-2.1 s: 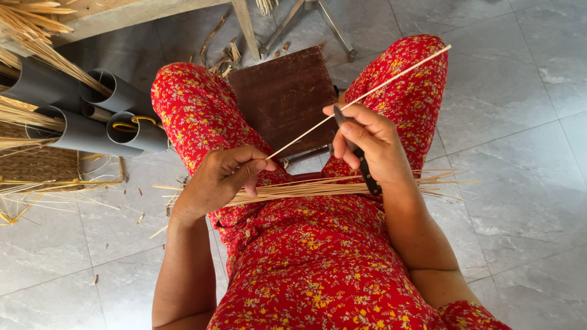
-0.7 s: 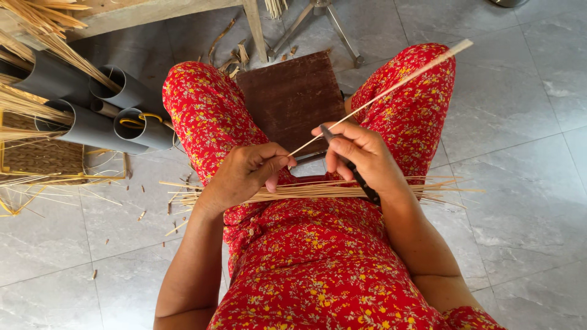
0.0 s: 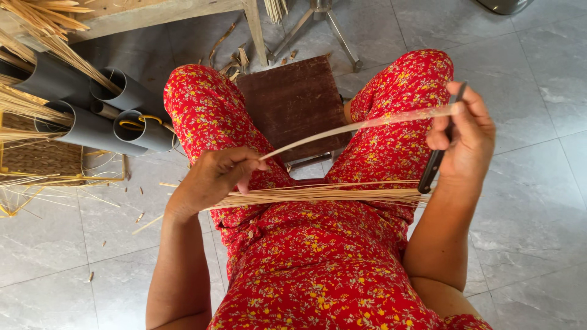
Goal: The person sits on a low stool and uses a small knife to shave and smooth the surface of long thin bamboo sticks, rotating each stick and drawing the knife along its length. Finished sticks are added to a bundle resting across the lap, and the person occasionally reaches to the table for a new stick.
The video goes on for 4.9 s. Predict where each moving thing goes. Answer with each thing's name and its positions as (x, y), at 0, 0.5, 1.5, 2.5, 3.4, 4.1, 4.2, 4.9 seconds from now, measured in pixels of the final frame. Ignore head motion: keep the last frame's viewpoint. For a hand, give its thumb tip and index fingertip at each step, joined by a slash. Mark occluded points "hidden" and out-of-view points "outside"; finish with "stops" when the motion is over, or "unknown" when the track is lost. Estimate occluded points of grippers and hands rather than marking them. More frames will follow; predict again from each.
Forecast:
small black-handled knife: (442, 140) (353, 168) (379, 172) (411, 148) (372, 154) (386, 148) (388, 148) (437, 138)
long thin bamboo stick: (289, 147) (320, 140) (301, 135) (280, 133) (302, 148) (297, 150) (295, 151) (279, 155)
left hand: (254, 163)/(262, 167) (290, 163)/(295, 164) (271, 157)/(279, 158) (252, 154)/(263, 157) (271, 165)/(279, 166) (265, 165)/(272, 169) (264, 166)/(272, 169) (235, 168)/(246, 168)
right hand: (459, 102)/(456, 85) (338, 142)/(323, 129) (366, 139)/(354, 118) (414, 119)/(405, 97) (363, 126)/(350, 117) (380, 118)/(366, 108) (383, 118)/(369, 108) (453, 101)/(447, 87)

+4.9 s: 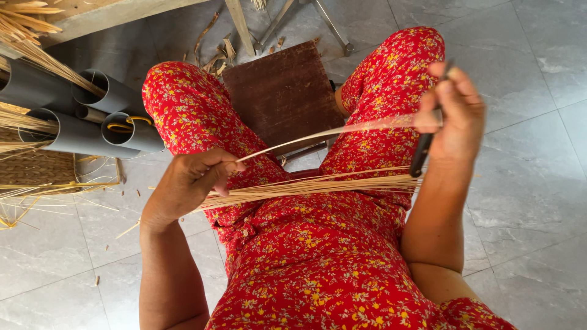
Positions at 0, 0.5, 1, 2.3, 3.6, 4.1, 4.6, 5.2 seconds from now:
small black-handled knife: (432, 121) (368, 152) (380, 131) (366, 137) (332, 162) (390, 131) (412, 130) (361, 143)
long thin bamboo stick: (271, 149) (292, 132) (279, 146) (290, 141) (324, 125) (279, 152) (263, 126) (292, 144)
left hand: (227, 167)/(238, 165) (259, 158)/(267, 162) (249, 163)/(258, 168) (259, 161)/(268, 165) (288, 158)/(292, 160) (258, 166)/(266, 167) (240, 152)/(249, 154) (265, 163)/(272, 164)
right hand: (446, 81)/(440, 67) (357, 122)/(345, 94) (377, 100)/(363, 87) (355, 108)/(342, 101) (315, 140)/(301, 138) (387, 98)/(375, 92) (413, 97)/(405, 83) (351, 114)/(337, 107)

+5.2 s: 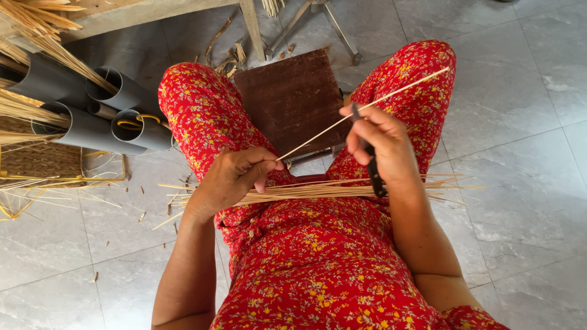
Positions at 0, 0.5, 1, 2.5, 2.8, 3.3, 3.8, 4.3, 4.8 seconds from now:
small black-handled knife: (368, 150) (428, 134) (431, 119) (433, 133) (422, 117) (467, 129) (465, 133) (443, 161) (366, 156)
long thin bamboo stick: (299, 148) (288, 149) (284, 77) outside hidden hidden hidden hidden hidden
long thin bamboo stick: hidden hidden hidden hidden hidden hidden (313, 181) (319, 122) (341, 129)
left hand: (272, 165)/(279, 167) (256, 165)/(265, 166) (247, 99)/(252, 90) outside (190, 1)/outside (284, 146)/(285, 138) (321, 182)/(318, 180) (298, 136)/(300, 132) (308, 146)/(311, 146)
right hand: (359, 121)/(346, 113) (440, 100)/(437, 85) (442, 85)/(435, 73) (443, 116)/(422, 106) (432, 97)/(412, 84) (492, 91)/(479, 113) (484, 110)/(470, 106) (439, 146)/(420, 127) (360, 135)/(347, 117)

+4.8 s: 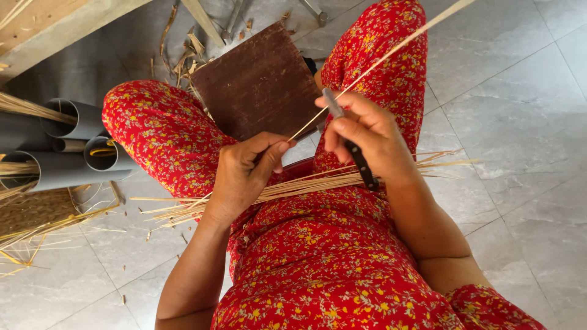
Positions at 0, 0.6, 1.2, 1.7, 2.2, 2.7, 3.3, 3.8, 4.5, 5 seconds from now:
small black-handled knife: (349, 140) (446, 99) (336, 147) (382, 112) (437, 95) (335, 155) (388, 117) (441, 101) (366, 128) (449, 94)
long thin bamboo stick: (316, 117) (295, 142) (304, 125) (304, 127) (290, 143) (311, 120) (307, 130) (281, 131) (303, 129) (272, 132)
left hand: (286, 144)/(290, 142) (263, 164)/(265, 159) (265, 159)/(274, 160) (254, 166)/(264, 170) (250, 168)/(260, 172) (273, 151)/(282, 156) (259, 164)/(267, 168) (255, 156)/(263, 159) (266, 156)/(277, 159) (241, 158)/(254, 158)
right hand: (338, 120)/(321, 102) (457, 71)/(456, 51) (323, 133)/(305, 109) (375, 91)/(367, 66) (443, 68)/(450, 40) (328, 149)/(311, 117) (383, 96)/(374, 72) (443, 75)/(439, 47) (360, 106)/(345, 91) (459, 65)/(461, 39)

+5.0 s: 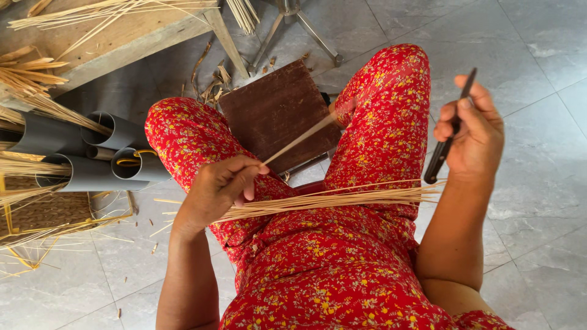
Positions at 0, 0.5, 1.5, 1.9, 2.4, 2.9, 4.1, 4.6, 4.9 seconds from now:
small black-handled knife: (452, 126) (351, 163) (398, 154) (375, 151) (437, 130) (357, 164) (362, 148) (343, 171) (353, 158)
long thin bamboo stick: (286, 148) (309, 147) (295, 149) (300, 156) (284, 157) (299, 171) (221, 98) (326, 126) (322, 136)
left hand: (256, 169)/(267, 171) (274, 170)/(284, 172) (267, 169)/(276, 171) (269, 175)/(279, 175) (264, 172)/(273, 172) (285, 176)/(288, 173) (223, 108)/(235, 110) (300, 149)/(301, 148) (284, 165)/(287, 166)
right hand: (460, 100)/(461, 78) (341, 143)/(325, 128) (393, 133)/(379, 112) (369, 130)/(356, 113) (449, 103)/(442, 85) (338, 167)/(340, 151) (353, 132)/(335, 119) (332, 155)/(319, 124) (342, 137)/(325, 122)

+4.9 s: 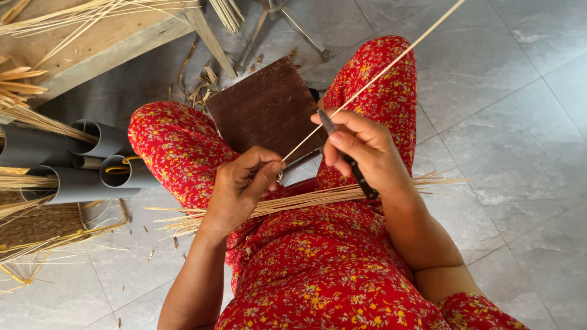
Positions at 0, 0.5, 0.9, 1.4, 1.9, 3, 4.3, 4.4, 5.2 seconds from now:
small black-handled knife: (347, 154) (408, 124) (418, 131) (336, 160) (388, 134) (353, 154) (341, 164) (351, 156) (352, 170)
long thin bamboo stick: (314, 133) (287, 157) (272, 140) (305, 136) (297, 155) (306, 146) (302, 148) (300, 150) (294, 140)
left hand: (277, 165)/(281, 166) (247, 184)/(251, 184) (245, 172)/(248, 171) (271, 171)/(271, 172) (258, 186)/(258, 186) (274, 178)/(274, 178) (275, 175)/(275, 173) (269, 178)/(270, 175) (269, 171)/(271, 168)
right hand: (335, 133)/(317, 119) (408, 99)/(399, 80) (419, 105)/(407, 78) (322, 143)/(308, 124) (382, 110)/(375, 88) (341, 133)/(327, 118) (325, 145)/(310, 134) (338, 135)/(324, 124) (340, 148)/(323, 128)

